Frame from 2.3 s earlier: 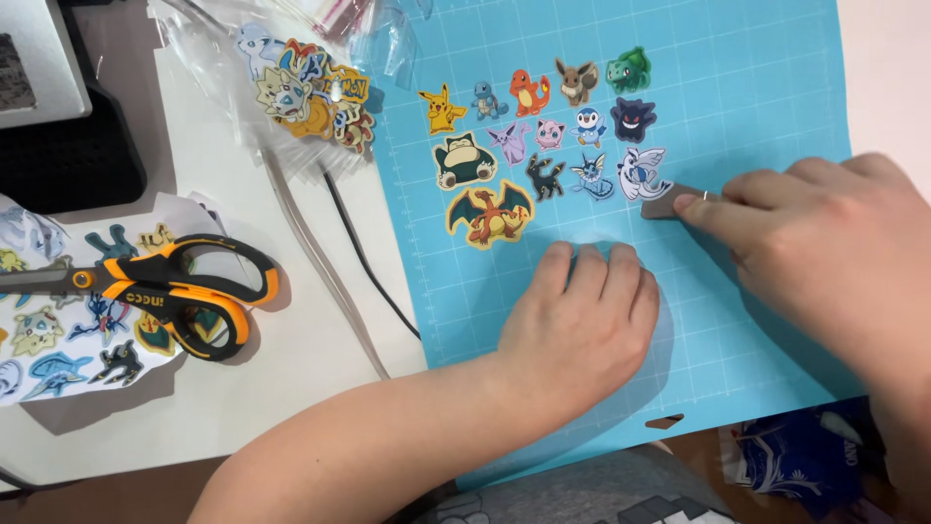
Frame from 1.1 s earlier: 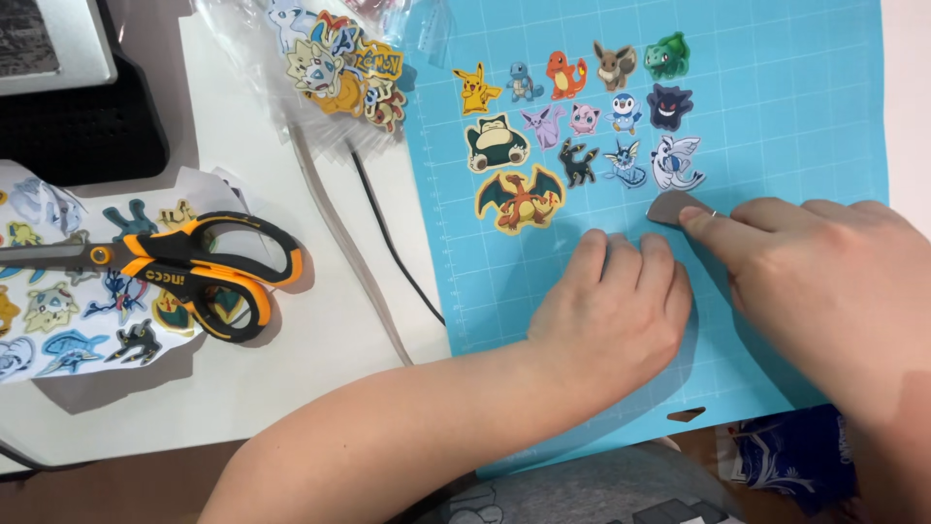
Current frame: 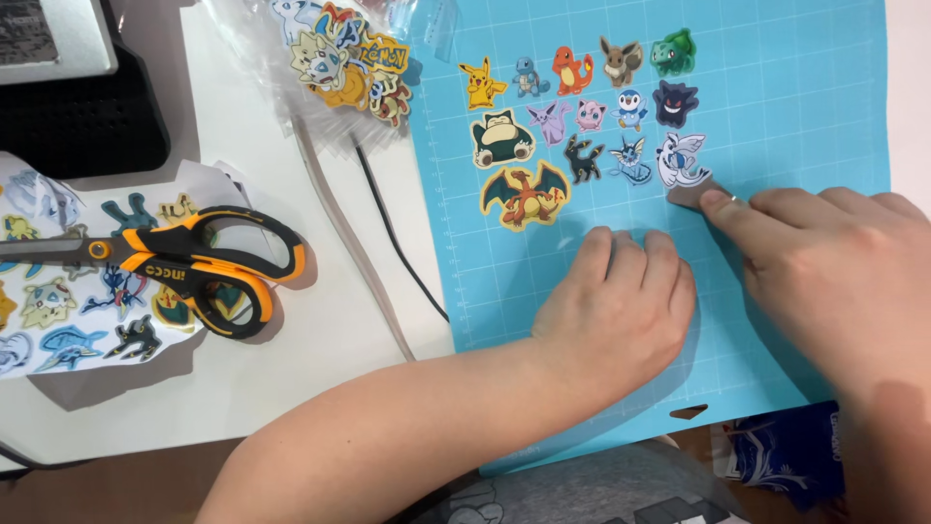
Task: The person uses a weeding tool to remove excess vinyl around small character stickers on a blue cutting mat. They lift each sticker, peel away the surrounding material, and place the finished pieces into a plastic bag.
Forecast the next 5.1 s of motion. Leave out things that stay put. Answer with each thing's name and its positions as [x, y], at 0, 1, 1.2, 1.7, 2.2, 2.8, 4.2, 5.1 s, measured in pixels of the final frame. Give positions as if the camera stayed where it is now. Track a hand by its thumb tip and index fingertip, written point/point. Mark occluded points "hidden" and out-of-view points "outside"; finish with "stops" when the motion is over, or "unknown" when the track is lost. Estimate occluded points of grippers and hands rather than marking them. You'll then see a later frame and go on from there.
white-handled metal craft spatula: [708, 192] [690, 191] [691, 190] [694, 193] [719, 171] [754, 249] [893, 326] [856, 324]
white Lugia sticker: [681, 160] [681, 160] [681, 160] [673, 159] [693, 152] [720, 234] [739, 273] [758, 256]
left hand: [670, 282]/[667, 263] [665, 284]/[671, 258] [663, 283]/[672, 258] [658, 284]/[665, 256] [690, 272]/[670, 256] [689, 229]/[672, 243] [717, 303]/[717, 183] [725, 289]/[715, 176]
right hand: [728, 200]/[716, 205] [717, 261]/[699, 188] [729, 252]/[700, 189] [719, 190]/[703, 152] [753, 225]/[699, 161] [791, 257]/[757, 238] [750, 297]/[754, 284] [746, 262]/[755, 280]

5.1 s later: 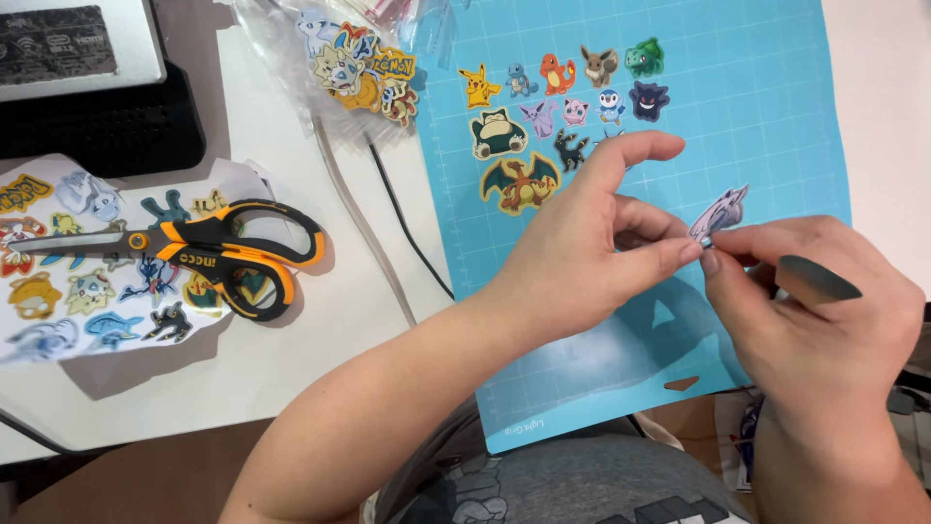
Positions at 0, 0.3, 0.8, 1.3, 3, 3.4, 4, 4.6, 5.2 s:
white-handled metal craft spatula: [812, 282] [803, 282] [787, 277] [768, 276] hidden hidden [730, 251] [741, 303] [701, 263]
white Lugia sticker: [716, 218] [709, 215] [707, 223] [715, 229] outside [330, 48] [332, 68] stops
left hand: [692, 251]/[678, 158] [686, 250]/[679, 156] [687, 258]/[688, 162] [686, 268]/[696, 167] [434, 40]/[408, 38] [311, 73]/outside [557, 244]/[560, 182] [483, 228]/[471, 141] [484, 232]/[479, 153]

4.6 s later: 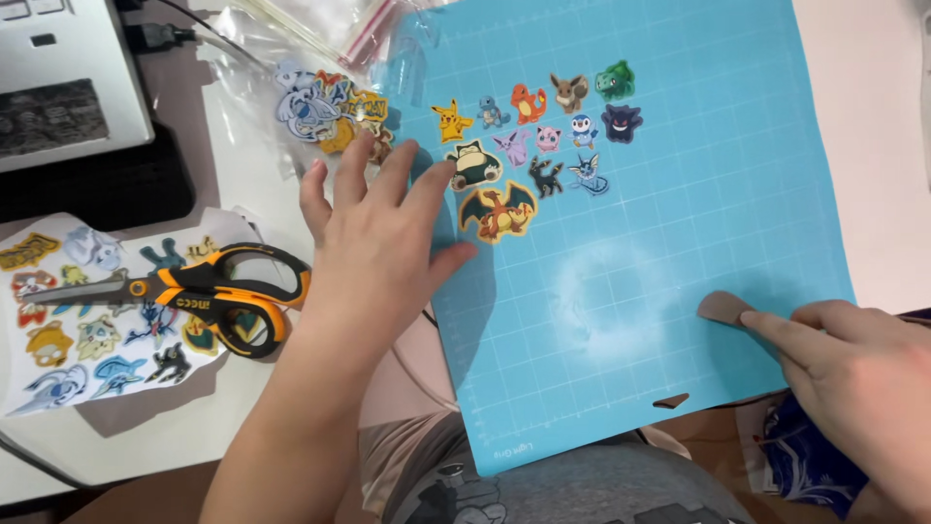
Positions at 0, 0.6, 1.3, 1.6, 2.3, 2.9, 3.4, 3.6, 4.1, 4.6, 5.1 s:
white-handled metal craft spatula: [735, 311] [688, 275] [594, 231] [562, 338] [661, 314] [664, 196] [659, 170] [652, 165] [640, 174] [627, 186] [609, 173]
left hand: [465, 252]/[444, 170] [466, 255]/[454, 181] [468, 256]/[450, 190] [474, 236]/[454, 185] [228, 304]/[170, 392] [572, 204]/[565, 200] [560, 196]/[578, 181] [559, 192]/[574, 183] [560, 193]/[575, 184] [560, 190]/[587, 140] [560, 192]/[583, 150]
right hand: [777, 327]/[754, 311] [721, 275]/[700, 281] [642, 245]/[608, 236] [604, 345]/[569, 333] [706, 330]/[688, 316] [663, 201]/[671, 216] [654, 187]/[654, 173] [645, 177]/[656, 169] [652, 184]/[643, 179] [659, 185]/[635, 165] [664, 201]/[610, 179]

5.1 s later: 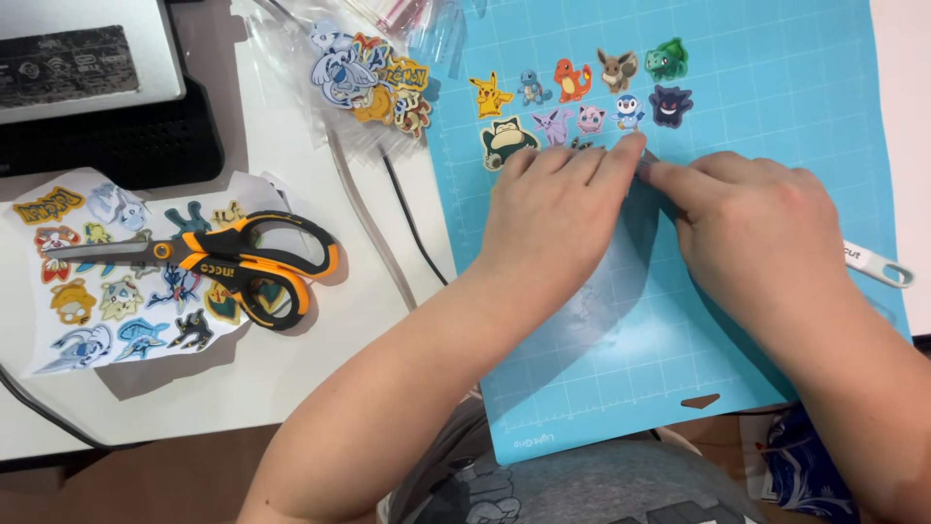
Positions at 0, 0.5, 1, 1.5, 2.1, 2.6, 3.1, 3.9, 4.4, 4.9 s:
white-handled metal craft spatula: [650, 164] [652, 160] [643, 204] [630, 208] [642, 178] [639, 175] [635, 176] [638, 171] [622, 173] [613, 174]
blue Vaporeon sticker: [643, 164] [636, 153] [607, 176] [333, 48] [337, 80] stops
left hand: [601, 182]/[630, 138] [589, 183]/[616, 140] [621, 182]/[606, 176] [362, 61]/outside [552, 187]/[565, 160] [553, 183]/[562, 157] [552, 183]/[565, 144] [557, 181]/[562, 157] [558, 183]/[565, 153] [550, 166]/[571, 141]
right hand: [707, 197]/[651, 171] [705, 193]/[652, 166] [709, 207]/[651, 189] [727, 220]/[621, 207] [702, 192]/[634, 183] [696, 211]/[633, 179] [697, 218]/[632, 172] [646, 175]/[659, 186] [632, 185]/[635, 190] [661, 213]/[621, 191]

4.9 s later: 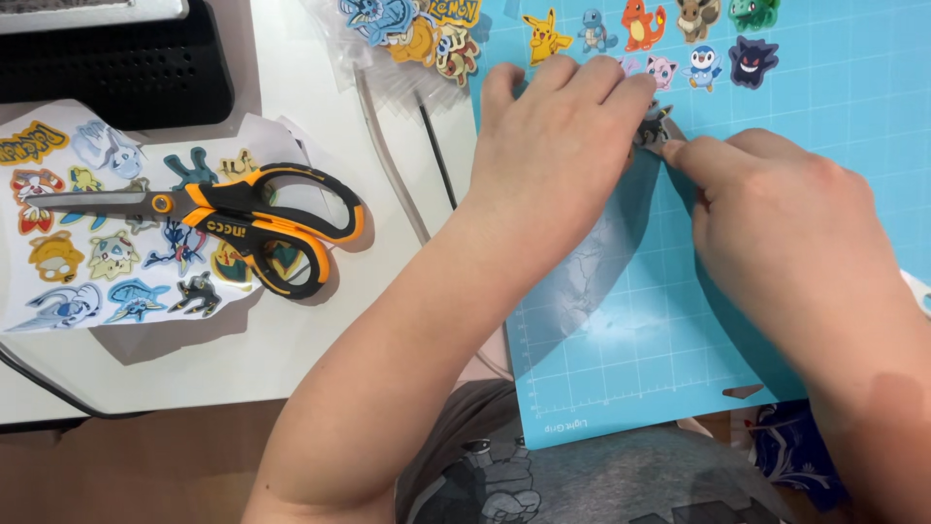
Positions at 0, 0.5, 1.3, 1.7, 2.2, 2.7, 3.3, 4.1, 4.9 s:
white-handled metal craft spatula: [669, 141] [674, 141] [699, 145] [684, 169] [675, 144] [663, 130] [648, 135] [638, 143] [646, 150]
black Umbreon sticker: [653, 127] [658, 120] [660, 134] [537, 67] outside stops
left hand: [602, 128]/[631, 100] [609, 120]/[631, 99] [645, 118]/[643, 111] [407, 5]/outside [572, 176]/[582, 157] [573, 158]/[580, 152] [572, 154]/[577, 151] [589, 212]/[595, 67] [562, 199]/[565, 87]
right hand: [722, 188]/[675, 161] [698, 155]/[703, 95] [783, 186]/[689, 142] [777, 182]/[701, 182] [756, 150]/[684, 149] [682, 113]/[716, 147] [677, 128]/[670, 145] [668, 134]/[650, 110] [690, 157]/[660, 134]

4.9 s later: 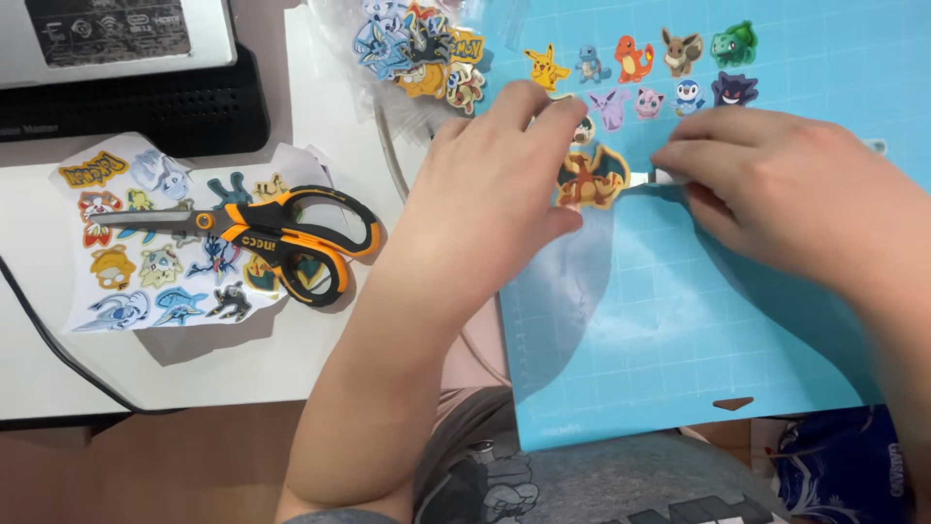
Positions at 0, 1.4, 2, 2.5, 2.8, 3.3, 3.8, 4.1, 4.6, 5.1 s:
white-handled metal craft spatula: [650, 178] [642, 182] [640, 181] [661, 167] [654, 161] [643, 163] [653, 161] [640, 174] [808, 210] [724, 245]
orange Charizard sticker: [592, 178] [592, 178] [592, 178] [592, 178] [592, 178] [592, 178] [593, 171] [596, 189] [854, 163] [702, 228]
left hand: [568, 224]/[570, 122] [545, 246]/[538, 108] [547, 251]/[538, 109] [543, 249]/[533, 109] [544, 249]/[533, 108] [544, 252]/[533, 111] [544, 255]/[534, 114] [544, 252]/[538, 114] [587, 240]/[542, 154] [682, 186]/[675, 198]
right hand: [692, 185]/[663, 163] [695, 206]/[649, 184] [679, 203]/[648, 182] [702, 169]/[676, 151] [700, 150]/[667, 147] [692, 158]/[654, 151] [672, 173]/[638, 133] [684, 173]/[627, 169] [840, 217]/[818, 221] [751, 248]/[686, 203]

